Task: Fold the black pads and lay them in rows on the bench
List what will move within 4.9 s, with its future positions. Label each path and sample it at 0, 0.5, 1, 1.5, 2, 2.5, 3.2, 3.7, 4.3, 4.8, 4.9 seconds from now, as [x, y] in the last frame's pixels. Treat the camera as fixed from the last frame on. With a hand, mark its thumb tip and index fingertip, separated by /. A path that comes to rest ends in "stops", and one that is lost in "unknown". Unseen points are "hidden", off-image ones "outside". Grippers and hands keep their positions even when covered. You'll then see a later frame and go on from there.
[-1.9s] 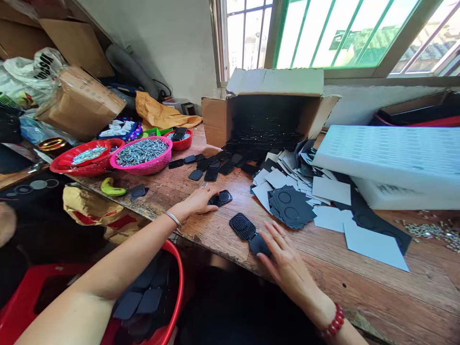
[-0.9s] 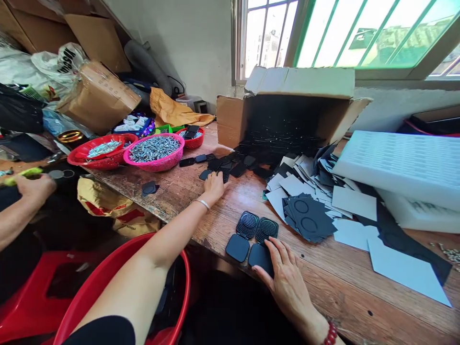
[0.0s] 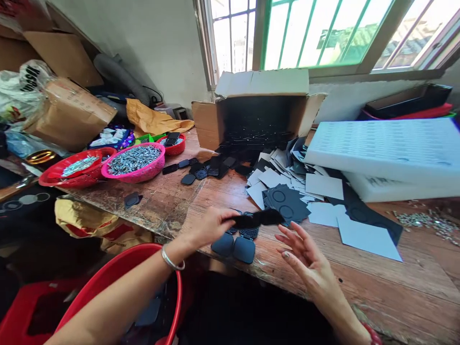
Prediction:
black hinged plastic pad: [257, 219] [271, 245] stops
black hinged plastic pad: hidden hidden hidden [215, 172] [262, 243] [305, 266] [291, 256] stops
black hinged plastic pad: hidden hidden hidden hidden hidden hidden hidden [201, 171] [333, 256] [320, 266] [318, 265]
left hand: [231, 220]/[243, 217] [249, 250]/[252, 230] [248, 244]/[249, 225] [218, 171]/[213, 168] [261, 234]/[262, 234] [273, 257]/[280, 244] [236, 204]/[237, 198] [208, 179]/[200, 175] [307, 265]/[307, 271] [292, 276]/[300, 253] [292, 277]/[300, 254]
right hand: [286, 253]/[286, 228] [288, 266]/[270, 251] [273, 260]/[265, 254] [285, 258]/[275, 251] [307, 245]/[301, 231] [311, 248]/[309, 234] [290, 247]/[292, 231] [305, 256]/[297, 247] [336, 245]/[327, 239] [326, 261]/[312, 241] [323, 261]/[307, 242]

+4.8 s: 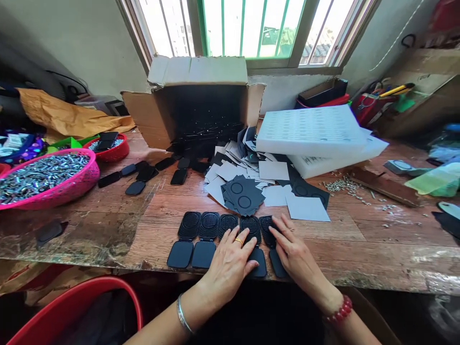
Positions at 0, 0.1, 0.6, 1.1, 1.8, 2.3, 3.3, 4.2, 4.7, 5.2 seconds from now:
black hinged plastic pad: [273, 245] [271, 245] [274, 234] stops
black hinged plastic pad: hidden hidden [131, 182] [156, 197] [299, 247] stops
small white glue bottle: hidden hidden hidden outside outside outside outside [335, 217] [321, 210] [319, 209]
left hand: [252, 263]/[256, 239] [252, 264]/[257, 239] [161, 186]/[161, 179] [163, 188]/[161, 195] [281, 261]/[282, 238] [279, 261]/[282, 238] [296, 264]/[299, 243] unknown
right hand: [277, 239]/[265, 225] [275, 240]/[262, 227] [276, 239]/[271, 223] [263, 245]/[256, 234] [301, 234]/[301, 219] [295, 235]/[282, 223] outside [326, 218]/[327, 218] [311, 204]/[316, 215] [306, 203]/[314, 214]

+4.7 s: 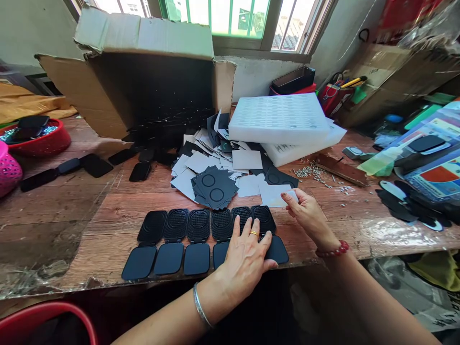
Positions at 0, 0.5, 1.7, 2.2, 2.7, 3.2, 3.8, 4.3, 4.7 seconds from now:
small white glue bottle: [289, 197] [287, 197] [289, 195] [291, 207] [272, 198] [291, 200] [260, 200] [260, 206] [243, 200]
left hand: [276, 263]/[271, 232] [277, 263]/[271, 232] [277, 262]/[271, 232] [275, 263]/[272, 232] [274, 262]/[273, 233] [274, 264]/[271, 231] [250, 260]/[246, 233] stops
right hand: [281, 192]/[286, 202] [277, 191]/[284, 201] [278, 192]/[291, 201] [280, 204]/[288, 212] [263, 195]/[272, 202] [286, 189]/[292, 199] [256, 191]/[265, 200] [255, 201]/[266, 209] [240, 197]/[250, 204]

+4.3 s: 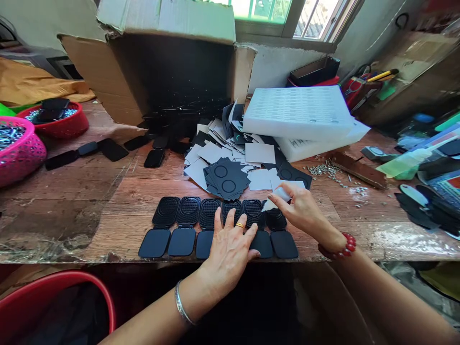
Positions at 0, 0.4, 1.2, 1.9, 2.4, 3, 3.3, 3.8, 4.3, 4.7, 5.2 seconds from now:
small white glue bottle: [278, 197] [261, 191] [273, 192] [269, 190] [259, 188] [251, 190] [250, 190] [243, 202] [237, 201] [236, 188] [253, 191]
stack of black cards with ring marks: [226, 179] [226, 179] [225, 177] [227, 164] stops
left hand: [258, 252]/[257, 226] [258, 252]/[256, 225] [231, 204]/[233, 190] [229, 185]/[232, 163] [239, 257]/[239, 231] [237, 258]/[240, 231] [237, 258]/[239, 232] [236, 256]/[238, 230] [235, 254]/[237, 229] [234, 255]/[237, 231] [217, 249]/[215, 222]
right hand: [269, 194]/[280, 202] [254, 189]/[264, 196] [267, 183]/[274, 191] [267, 180]/[272, 190] [252, 180]/[260, 191] [242, 185]/[252, 194] [244, 186]/[251, 195] [236, 200]/[247, 207] [231, 198]/[243, 205] [229, 186]/[240, 192] [246, 182]/[258, 191]

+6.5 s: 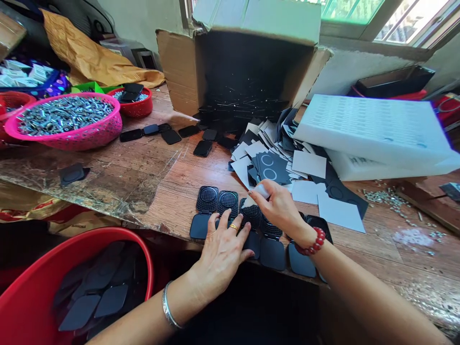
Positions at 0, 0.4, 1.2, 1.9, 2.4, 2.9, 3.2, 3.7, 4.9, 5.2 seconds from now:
small white glue bottle: [258, 194] [272, 187] [250, 181] [233, 186] [257, 180] [235, 172] [231, 171] [209, 183] [342, 229] outside
left hand: [252, 250]/[249, 224] [252, 252]/[250, 224] [230, 242]/[229, 218] [231, 241]/[228, 219] [229, 239]/[228, 215] [210, 231]/[209, 211] [210, 231]/[209, 211] [210, 232]/[209, 211] [203, 224]/[205, 210] [204, 223]/[205, 209]
right hand: [252, 191]/[261, 198] [266, 183]/[278, 192] [244, 177]/[251, 186] [227, 184]/[237, 190] [249, 174]/[259, 183] [226, 170]/[236, 179] [223, 172]/[233, 179] [205, 179]/[215, 185] [341, 235]/[336, 220] [433, 246]/[457, 258]

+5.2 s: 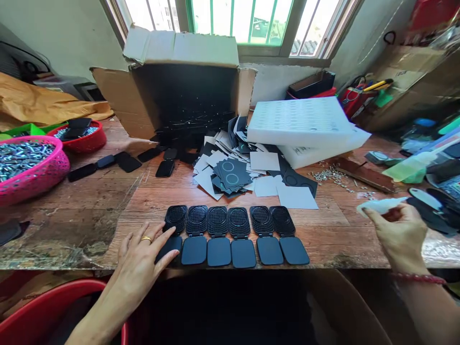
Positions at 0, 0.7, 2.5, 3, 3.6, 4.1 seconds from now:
white slotted foam tray: [298, 121] [298, 121] [307, 117] [296, 146] [300, 144] [304, 146]
silver metal ring: hidden hidden hidden hidden [315, 175] [286, 213]
left hand: [172, 245]/[173, 230] [202, 258]/[204, 240] [190, 230]/[196, 223] [279, 191]/[289, 182] [281, 191]/[292, 178] [269, 213]/[270, 202]
right hand: [360, 206]/[376, 210] [308, 211]/[300, 200] [296, 155]/[291, 154] [321, 179]/[312, 180] [315, 177]/[311, 181] [292, 209]/[293, 210]

